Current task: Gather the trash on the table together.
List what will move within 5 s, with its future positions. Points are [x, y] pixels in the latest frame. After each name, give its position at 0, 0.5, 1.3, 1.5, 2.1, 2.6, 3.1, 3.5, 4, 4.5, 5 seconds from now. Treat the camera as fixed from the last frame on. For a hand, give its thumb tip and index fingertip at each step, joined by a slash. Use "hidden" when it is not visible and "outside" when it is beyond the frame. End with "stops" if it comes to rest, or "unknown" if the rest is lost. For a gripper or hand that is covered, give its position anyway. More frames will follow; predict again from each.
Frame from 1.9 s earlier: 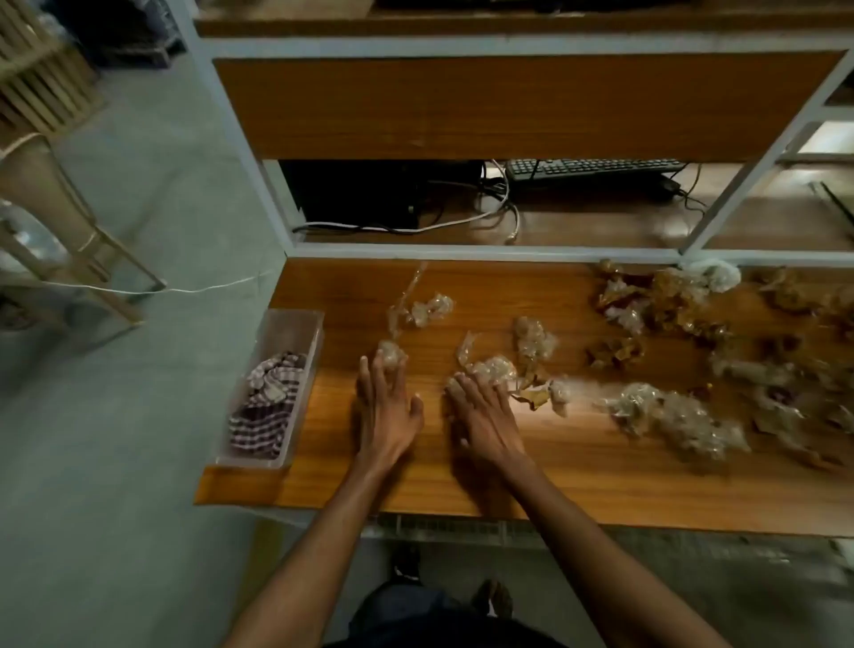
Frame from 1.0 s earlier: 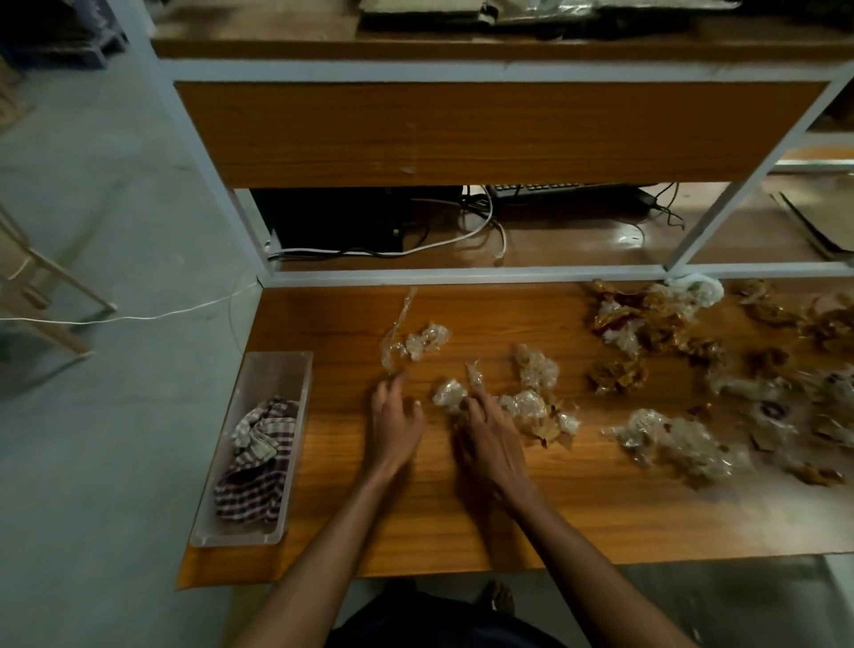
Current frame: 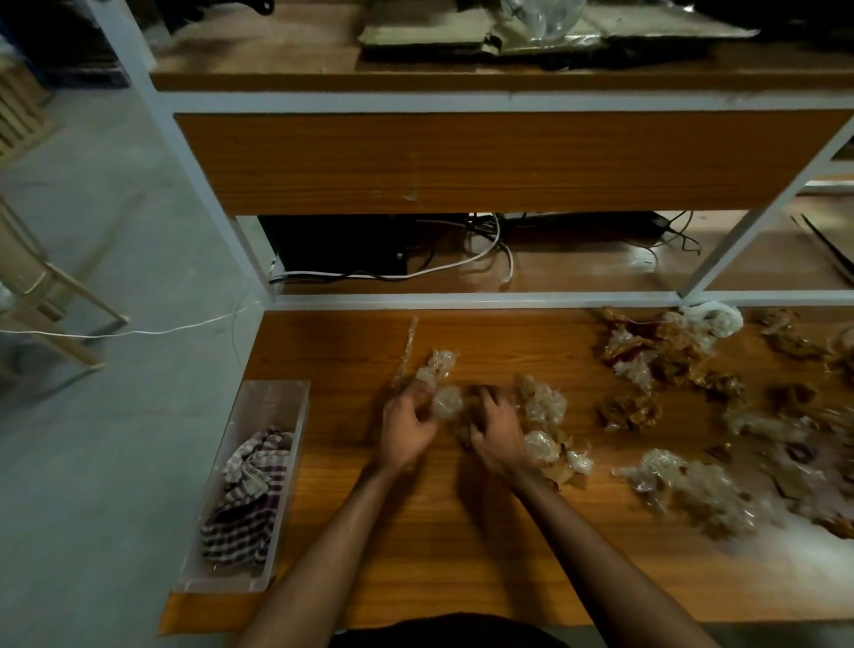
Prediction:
long clear tape strip: [406, 355] [461, 353] [502, 354] [499, 352] [501, 356] [501, 356] [516, 337] [550, 349] [560, 358] [590, 402] [587, 389]
small clear tape ball: [447, 402] [451, 401] [491, 445] [495, 444] [536, 441] hidden hidden hidden hidden hidden hidden
small clear tape wad: [436, 367] [481, 363] [518, 357] [521, 352] [523, 358] [523, 358] [534, 356] [572, 360] [583, 343] stops
crumpled clear tape wad: [540, 401] [540, 401] [572, 414] [556, 400] [603, 384] [603, 384] [603, 384] [623, 374] [624, 394] [624, 394] [636, 401]
clear and brown tape wad: [551, 452] [551, 452] [595, 468] [602, 470] [631, 468] [643, 454] [670, 456] [679, 460] [689, 461] [744, 480] hidden
large clear tape clump: [691, 489] [691, 489] [691, 489] [691, 489] [691, 489] [691, 489] [691, 489] [691, 489] [778, 506] [785, 502] [697, 473]
left hand: [441, 413]/[433, 389] [441, 400]/[438, 374] [489, 429]/[488, 396] [506, 443]/[497, 403] [530, 439]/[526, 417] [536, 422]/[514, 389] [563, 386]/[542, 357] [560, 387]/[549, 360] [628, 425]/[599, 391] [719, 532]/[671, 427] [660, 467]/[646, 420]
right hand: [468, 424]/[471, 386] [459, 421]/[457, 385] [512, 432]/[516, 387] [523, 417]/[526, 380] [572, 476]/[571, 432] [557, 464]/[551, 434] [572, 450]/[576, 422] [589, 431]/[589, 397] [685, 486]/[657, 425] [729, 501]/[708, 448] [773, 510]/[774, 445]

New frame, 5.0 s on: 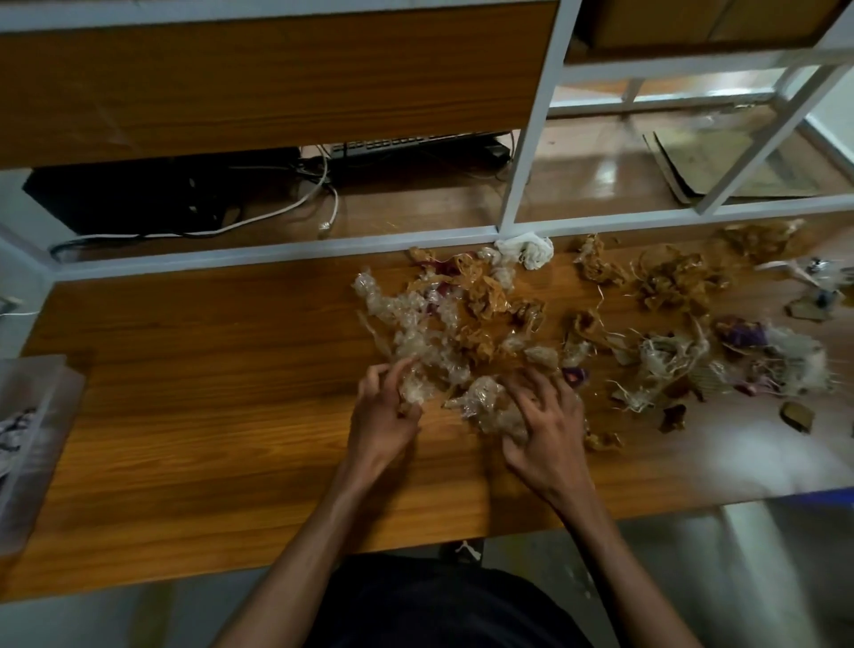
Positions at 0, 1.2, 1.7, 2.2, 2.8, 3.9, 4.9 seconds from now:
long clear tape strip: [374, 334] [375, 330] [441, 364] [438, 345] [444, 367] [473, 361] hidden
small clear tape wad: [370, 291] [370, 291] [370, 291] [370, 291] [439, 307] hidden hidden
crumpled clear tape wad: [424, 342] [420, 329] [434, 317] [463, 302] [475, 294] [479, 301] [522, 314]
large clear tape clump: [496, 405] [504, 364] [569, 364] [580, 378] [587, 381] [587, 381] [597, 386]
brown tape with red scrap: [438, 278] [438, 278] [438, 278] [438, 278] [438, 278] [460, 256] [459, 256]
crumpled brown tape clump: [486, 297] [481, 296] [517, 294] [548, 301] [548, 301] [548, 301] [584, 279]
left hand: [419, 405]/[408, 361] [433, 360]/[402, 344] [407, 351]/[400, 327] [414, 336]/[423, 315] [443, 312]/[455, 296] [479, 292]/[462, 262] [498, 305]/[484, 281]
right hand: [502, 436]/[512, 374] [482, 416]/[492, 357] [483, 404]/[488, 355] [458, 354]/[465, 335] [462, 344]/[468, 299] [492, 318]/[484, 294] [548, 310]/[557, 279]

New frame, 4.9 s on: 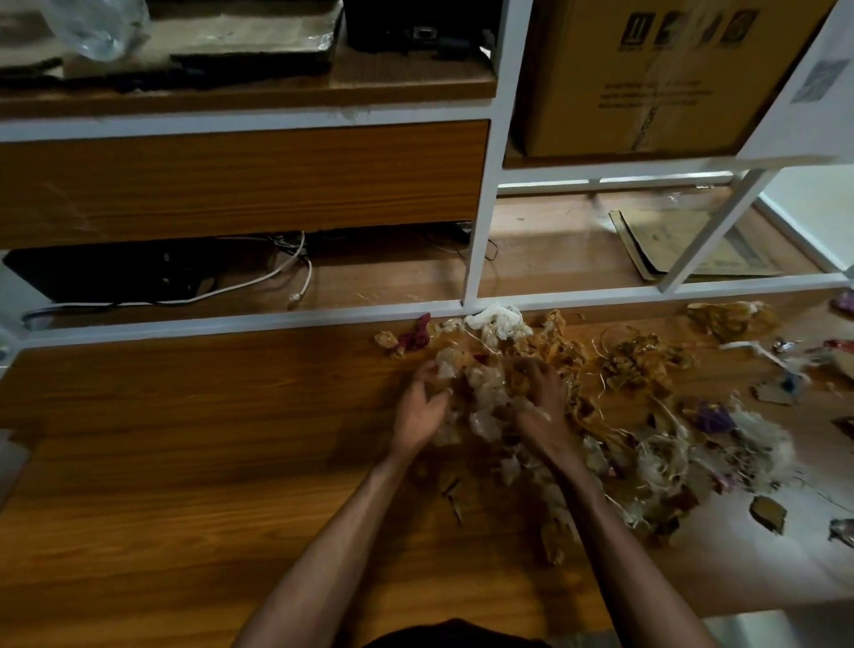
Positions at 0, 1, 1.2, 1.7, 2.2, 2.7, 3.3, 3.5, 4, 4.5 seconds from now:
long clear tape strip: hidden [453, 466] [439, 458] [501, 488] [516, 521] [505, 492] [496, 466] [493, 458] [487, 440] hidden
crumpled clear tape wad: [478, 394] [433, 385] [435, 387] [465, 415] [504, 418] [525, 413] [532, 395] [530, 395] [502, 368] [515, 367]
large clear tape clump: [554, 474] [564, 445] [564, 445] [564, 445] [593, 470] [598, 507] [594, 482] [591, 486] [594, 477] [605, 478]
brown tape with red scrap: [412, 337] [430, 334] [432, 336] [441, 371] [472, 390] [468, 378] [481, 369] [471, 369] [441, 369] [449, 372]
crumpled brown tape clump: [550, 354] [550, 361] [550, 361] [550, 361] [550, 361] [568, 357] [569, 339] stops
left hand: [449, 387]/[438, 362] [419, 355]/[410, 337] [419, 370]/[418, 350] [469, 420]/[455, 381] [489, 416]/[489, 403] [498, 411]/[440, 368] [525, 420]/[482, 373] [518, 433]/[500, 385] [492, 398]/[488, 384] [539, 426]/[531, 387]
right hand: [490, 401]/[505, 364] [439, 400]/[441, 361] [446, 398]/[446, 357] [461, 375]/[457, 359] [514, 448]/[524, 396] [572, 441]/[576, 390] [584, 428]/[581, 391] [585, 427]/[585, 403] [591, 397]/[602, 368] [594, 422]/[601, 400]

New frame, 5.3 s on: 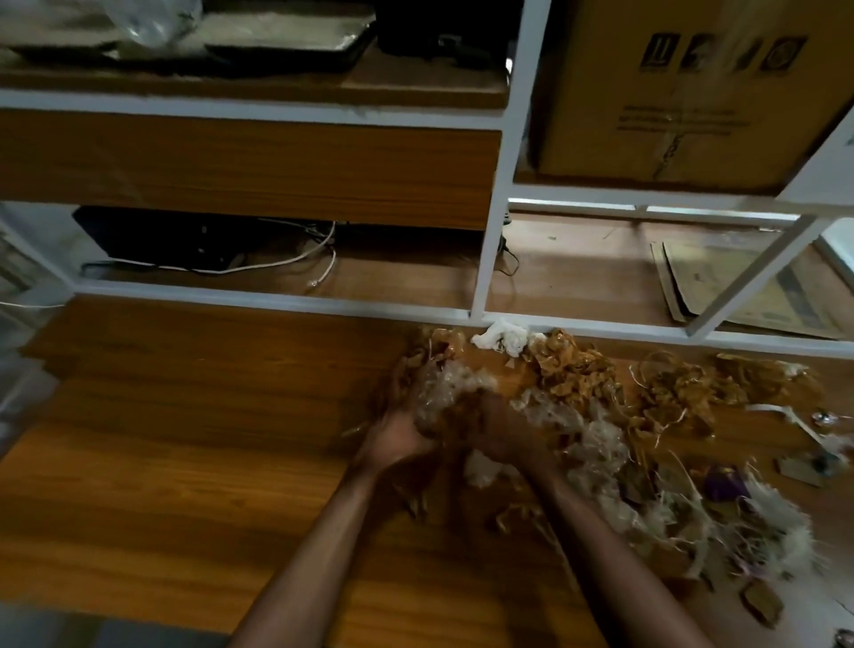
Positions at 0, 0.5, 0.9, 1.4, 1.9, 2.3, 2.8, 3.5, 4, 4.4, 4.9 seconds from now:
crumpled white tissue: [504, 337] [492, 337] [471, 344] [490, 360] [509, 376] [519, 378] [503, 402] [507, 439] [529, 414] [551, 397] [552, 393]
crumpled clear tape wad: [447, 390] [446, 365] [457, 372] [449, 378] [483, 390] [506, 396] [506, 432] [478, 474] [507, 452] [550, 441] [561, 458]
large clear tape clump: [580, 448] [587, 426] [587, 426] [587, 426] [587, 426] [587, 426] [587, 426] [643, 539] [629, 491] [655, 480] [677, 472]
brown tape with red scrap: [420, 358] [429, 334] [442, 343] [443, 350] [454, 362] [465, 357] [461, 371] [459, 407] [458, 398] [482, 402] [478, 419]
crumpled brown tape clump: [571, 370] [571, 370] [571, 370] [571, 370] [592, 371] [597, 384] [589, 404] [561, 426] [589, 370] stops
left hand: [454, 442]/[426, 362] [448, 397]/[424, 337] [458, 397]/[442, 340] [444, 400]/[440, 331] [476, 416]/[477, 349] [495, 429]/[503, 344] [509, 421]/[501, 367] [479, 505]/[459, 429] [514, 504]/[474, 425] [573, 514]/[526, 433] [659, 637]/[598, 510]
right hand: [460, 422]/[457, 416] [478, 362]/[496, 327] [480, 348]/[472, 327] [459, 381]/[455, 367] [525, 361]/[524, 340] [525, 378]/[532, 335] [528, 421]/[527, 383] [492, 527]/[492, 462] [553, 548]/[575, 487] [574, 524]/[588, 474] [633, 548]/[638, 493]

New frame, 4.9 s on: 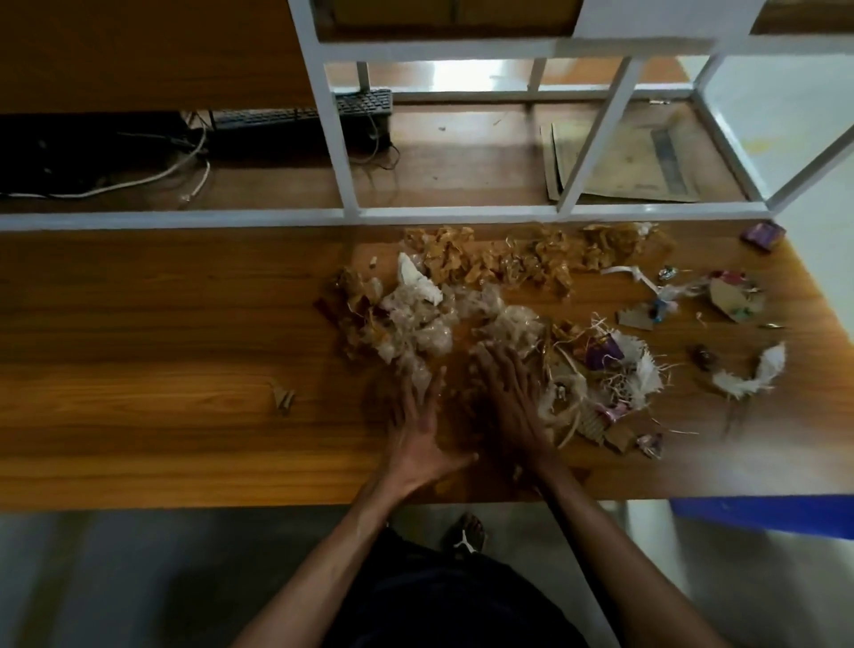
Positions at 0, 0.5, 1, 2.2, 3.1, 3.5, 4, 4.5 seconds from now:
large clear tape clump: [504, 323] [490, 335] [491, 341] [499, 341] [504, 305] [516, 304] [525, 298] [525, 298]
frayed white scraps with purple wrapper: [623, 367] [622, 369] [629, 353] [629, 353] [629, 353] [645, 336] [648, 335] [650, 329]
small shiny foil wrapper: [650, 445] [650, 445] [650, 445] [650, 445] [650, 445] [650, 445] [630, 436] [655, 467]
left hand: [486, 456]/[441, 366] [491, 406]/[462, 351] [499, 426]/[486, 363] [501, 450]/[504, 419] [499, 392]/[504, 361] [537, 385]/[532, 359] [542, 409]/[552, 368] [613, 419]/[592, 394]
right hand: [469, 392]/[483, 350] [509, 394]/[518, 333] [519, 406]/[531, 354] [522, 438]/[511, 410] [527, 399]/[523, 369] [555, 377]/[555, 353] [620, 432]/[621, 408] [626, 397]/[616, 370]

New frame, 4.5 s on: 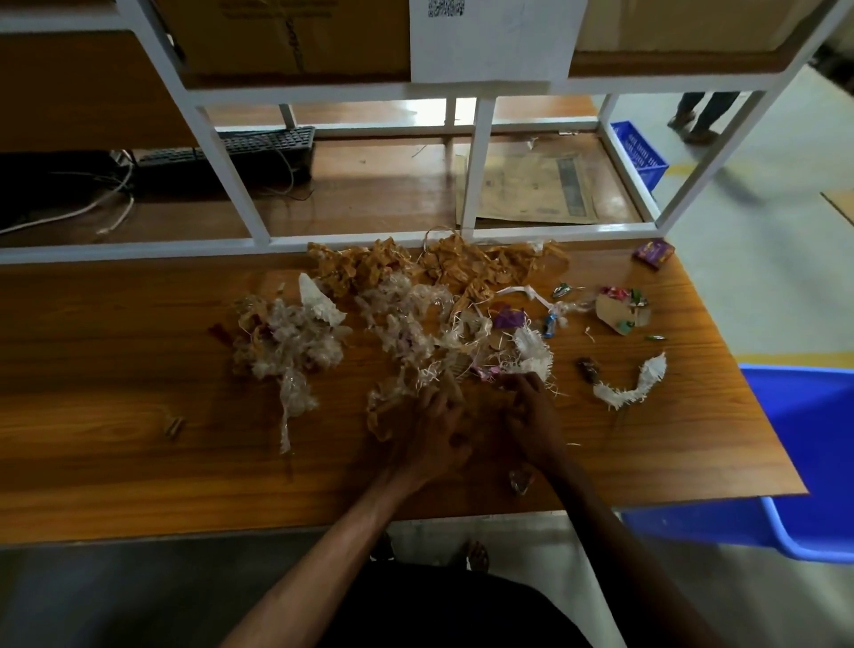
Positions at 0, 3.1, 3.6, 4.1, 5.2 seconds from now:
crumpled white tissue: [319, 301] hidden [371, 330] [369, 340] [399, 353]
long clear tape strip: [286, 425] hidden [462, 463] [484, 467] [549, 452]
crumpled clear tape wad: [296, 342] hidden [445, 349] [452, 355] [480, 370]
large clear tape clump: [403, 318] hidden [475, 324] [483, 323] [511, 317]
brown tape with red scrap: [247, 329] hidden [382, 369] hidden [425, 371]
frayed white scraps with purple wrapper: [522, 345] [562, 314] stops

